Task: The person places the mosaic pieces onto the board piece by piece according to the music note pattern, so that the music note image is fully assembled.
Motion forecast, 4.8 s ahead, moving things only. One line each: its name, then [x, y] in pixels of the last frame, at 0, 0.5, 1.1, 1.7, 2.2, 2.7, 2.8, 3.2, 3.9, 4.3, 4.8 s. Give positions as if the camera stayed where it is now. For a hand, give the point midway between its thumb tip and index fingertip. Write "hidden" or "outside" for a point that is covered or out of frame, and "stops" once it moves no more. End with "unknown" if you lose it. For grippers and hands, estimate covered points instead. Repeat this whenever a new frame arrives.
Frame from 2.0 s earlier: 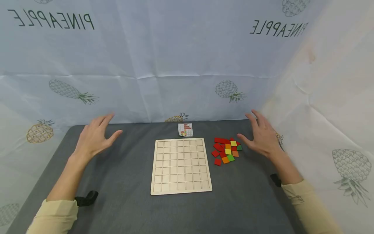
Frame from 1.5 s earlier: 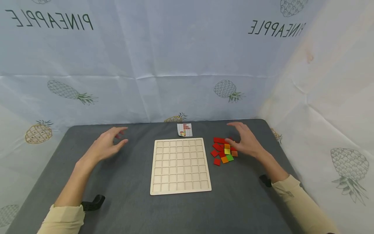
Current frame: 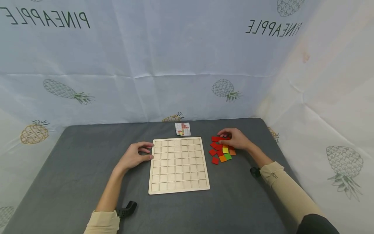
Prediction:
red square mosaic tile: [221, 139] [221, 138] [221, 137] [211, 138] [199, 140] [188, 142] [185, 142] [178, 142] stops
right hand: [219, 140] [220, 139] [221, 138] [211, 138] [199, 142] [187, 143] [185, 143] [177, 144] [176, 144] [194, 136] [216, 138]

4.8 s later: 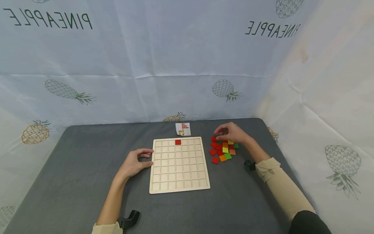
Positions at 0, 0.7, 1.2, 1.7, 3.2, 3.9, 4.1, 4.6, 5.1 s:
red triangular mosaic tile: [221, 144] [221, 144] [221, 143] [221, 142] [183, 141] stops
right hand: [216, 138] [220, 146] [220, 145] [220, 145] [182, 143] [188, 137] [196, 133] [212, 140] [214, 140]

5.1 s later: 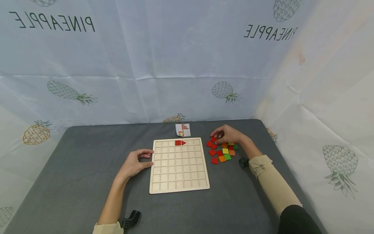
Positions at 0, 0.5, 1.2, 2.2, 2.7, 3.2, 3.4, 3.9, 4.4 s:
red square mosaic tile: [214, 139] [208, 138] [183, 147] [178, 149] stops
red square mosaic tile: [210, 144] [210, 144] [210, 144] [210, 144] [210, 144] [209, 144] [210, 144] [208, 143] [195, 144]
right hand: [213, 141] [208, 140] [181, 150] [185, 144] [204, 142] [208, 146] [209, 146] [208, 144] [193, 147]

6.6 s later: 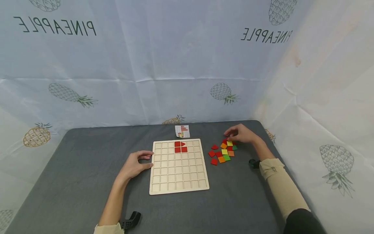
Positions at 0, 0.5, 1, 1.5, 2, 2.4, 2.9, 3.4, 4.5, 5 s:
red triangular mosaic tile: [224, 142] [224, 142] [224, 142] [222, 135] [205, 138] [193, 145] [190, 149] stops
right hand: [227, 138] [227, 138] [226, 138] [222, 137] [203, 142] [191, 148] [188, 150] [196, 145] [211, 155] [209, 153]

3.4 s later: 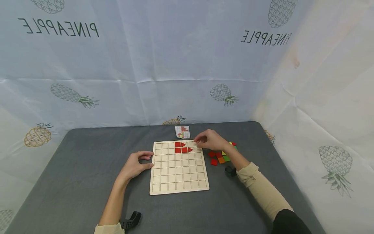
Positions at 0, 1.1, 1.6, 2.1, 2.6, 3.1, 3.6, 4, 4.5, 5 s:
red square mosaic tile: [212, 155] [211, 154] [210, 152] [200, 149] [184, 155] [178, 156] stops
right hand: [196, 145] [211, 156] [209, 154] [199, 152] [182, 158] [177, 160] [182, 157] [196, 154] [209, 161] [214, 166]

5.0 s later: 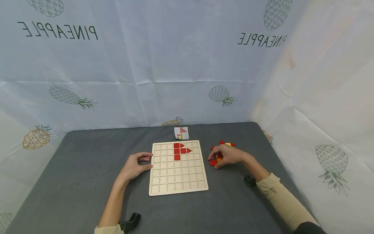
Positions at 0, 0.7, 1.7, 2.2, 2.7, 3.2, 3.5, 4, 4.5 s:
red square mosaic tile: [213, 163] [212, 161] [185, 156] stops
right hand: [213, 166] [211, 164] [184, 159] [183, 159] [188, 156] [202, 146] [210, 147] [218, 156] [217, 155]

